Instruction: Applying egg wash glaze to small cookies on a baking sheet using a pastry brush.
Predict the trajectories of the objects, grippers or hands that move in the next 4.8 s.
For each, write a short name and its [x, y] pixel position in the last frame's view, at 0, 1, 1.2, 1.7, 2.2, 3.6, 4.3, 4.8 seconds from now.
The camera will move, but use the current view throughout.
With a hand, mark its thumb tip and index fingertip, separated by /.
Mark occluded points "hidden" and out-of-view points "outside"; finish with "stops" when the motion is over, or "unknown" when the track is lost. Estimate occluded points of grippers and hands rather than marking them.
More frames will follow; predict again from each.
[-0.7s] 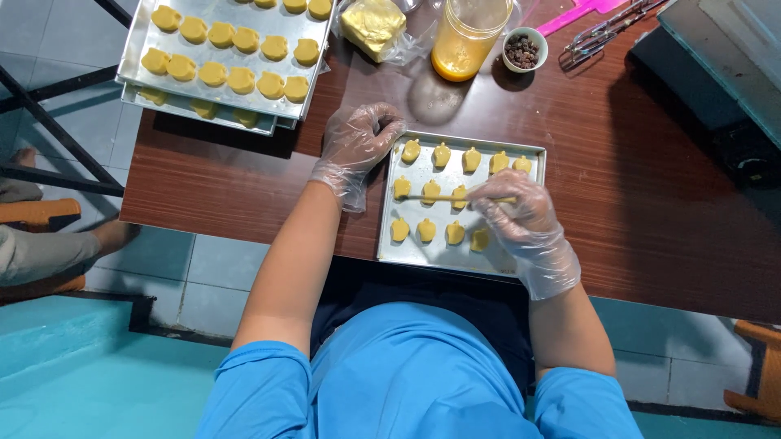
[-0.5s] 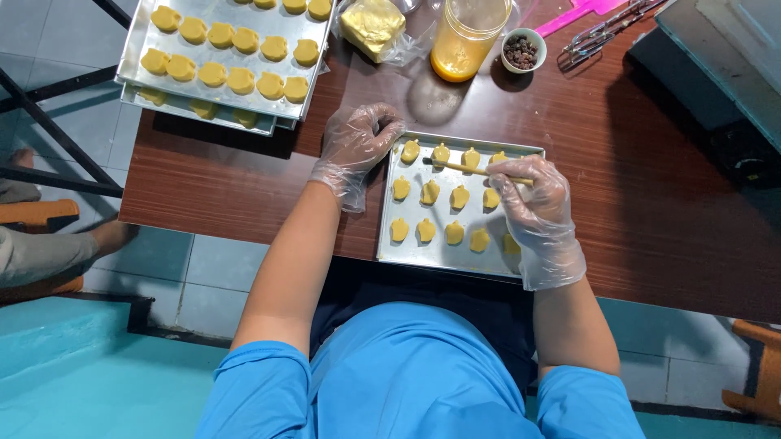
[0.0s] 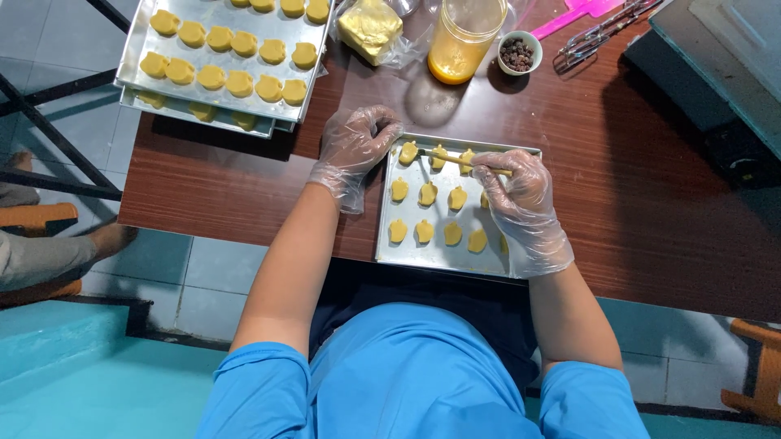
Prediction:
wooden-handled pastry brush: [463, 161] [557, 166] [566, 172] [575, 168] [575, 168] [570, 170] [519, 185] [517, 188]
clear jar of egg wash: [464, 39] [464, 39] [464, 39] [463, 29] [465, 30] [458, 85] stops
left hand: [395, 126]/[394, 125] [396, 125]/[393, 127] [396, 120]/[394, 118] [479, 50]/outside [497, 39]/outside [472, 114]/[435, 19] [393, 122]/[391, 119] [392, 134]/[394, 127]
right hand: [474, 167]/[474, 161] [596, 173]/[587, 171] [608, 185]/[598, 182] [613, 187]/[606, 185] [613, 188]/[606, 185] [607, 188]/[601, 185] [552, 173]/[550, 178] [548, 183]/[542, 185]

